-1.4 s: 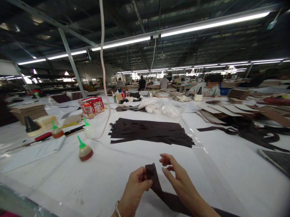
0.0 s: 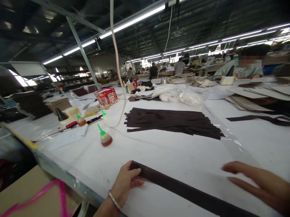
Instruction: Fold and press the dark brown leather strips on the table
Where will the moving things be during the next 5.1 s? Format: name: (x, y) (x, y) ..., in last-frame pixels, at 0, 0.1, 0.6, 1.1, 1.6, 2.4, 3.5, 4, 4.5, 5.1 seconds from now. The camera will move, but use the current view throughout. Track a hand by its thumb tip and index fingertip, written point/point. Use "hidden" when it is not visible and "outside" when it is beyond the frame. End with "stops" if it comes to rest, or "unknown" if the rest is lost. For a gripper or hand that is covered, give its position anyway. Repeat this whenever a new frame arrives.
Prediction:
dark brown leather strip: (190, 193) (184, 191) (178, 184) (180, 184) (176, 182) (173, 180) (199, 192) (209, 196) (216, 201) (222, 209)
left hand: (143, 169)/(140, 167) (142, 170)/(139, 167) (133, 175)/(139, 167) (133, 178)/(138, 169) (132, 177)/(137, 168) (128, 177)/(134, 168) (132, 172)/(144, 168) (135, 172)/(145, 171) (137, 172)/(151, 171) (171, 187)/(183, 184)

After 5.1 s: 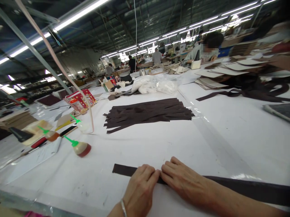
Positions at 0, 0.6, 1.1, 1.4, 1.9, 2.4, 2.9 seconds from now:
dark brown leather strip: (190, 182) (209, 185) (202, 187) (206, 188) (209, 189) (219, 191) (219, 192)
left hand: (147, 179)/(158, 172) (150, 185)/(166, 173) (149, 184)/(167, 173) (182, 185)/(196, 176) (204, 195)/(219, 185) (204, 190)/(227, 187) (237, 206)/(265, 198)
right hand: (166, 178)/(165, 181) (193, 183)/(195, 189) (228, 190)/(229, 200) (236, 193)/(238, 202) (253, 200)/(248, 201) outside/(277, 205) outside

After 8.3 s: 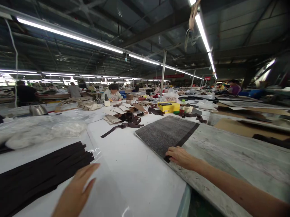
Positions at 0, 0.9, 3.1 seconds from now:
dark brown leather strip: (185, 139) (187, 136) (279, 126)
left hand: (109, 175)/(113, 166) (165, 163)/(168, 156) (169, 168)/(171, 163)
right hand: (171, 158)/(167, 158) (174, 155)/(173, 157) (269, 111)/(266, 121)

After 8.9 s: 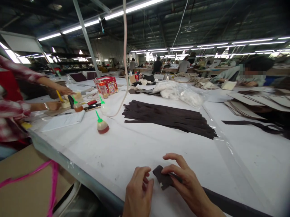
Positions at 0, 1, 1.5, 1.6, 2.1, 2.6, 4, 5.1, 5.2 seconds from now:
dark brown leather strip: (213, 198) (229, 206) (228, 206) (230, 206) (231, 207) (237, 208) (234, 205) (219, 201) (208, 196)
left hand: (152, 179)/(155, 173) (165, 188)/(160, 195) (167, 191)/(163, 197) (166, 193)/(163, 198) (169, 192)/(164, 202) (167, 193)/(165, 202) (167, 193)/(165, 203) unknown
right hand: (171, 174)/(163, 175) (161, 184)/(168, 192) (161, 184)/(165, 193) (161, 184)/(166, 193) (161, 184)/(166, 193) (164, 184)/(169, 192) (164, 186)/(168, 194) stops

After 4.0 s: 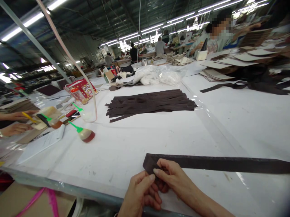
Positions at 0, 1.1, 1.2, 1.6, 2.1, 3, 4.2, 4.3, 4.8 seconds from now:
dark brown leather strip: (211, 163) (199, 164) (190, 165) (176, 166) (174, 165) (190, 167) (177, 166) (169, 164) (156, 163)
right hand: (153, 170)/(159, 175) (151, 169)/(160, 176) (150, 170)/(159, 176) (148, 172)/(158, 177) (149, 173)/(158, 177) (144, 167)/(148, 176) (146, 162)/(140, 155) (137, 158)/(130, 150) (130, 156)/(124, 157)

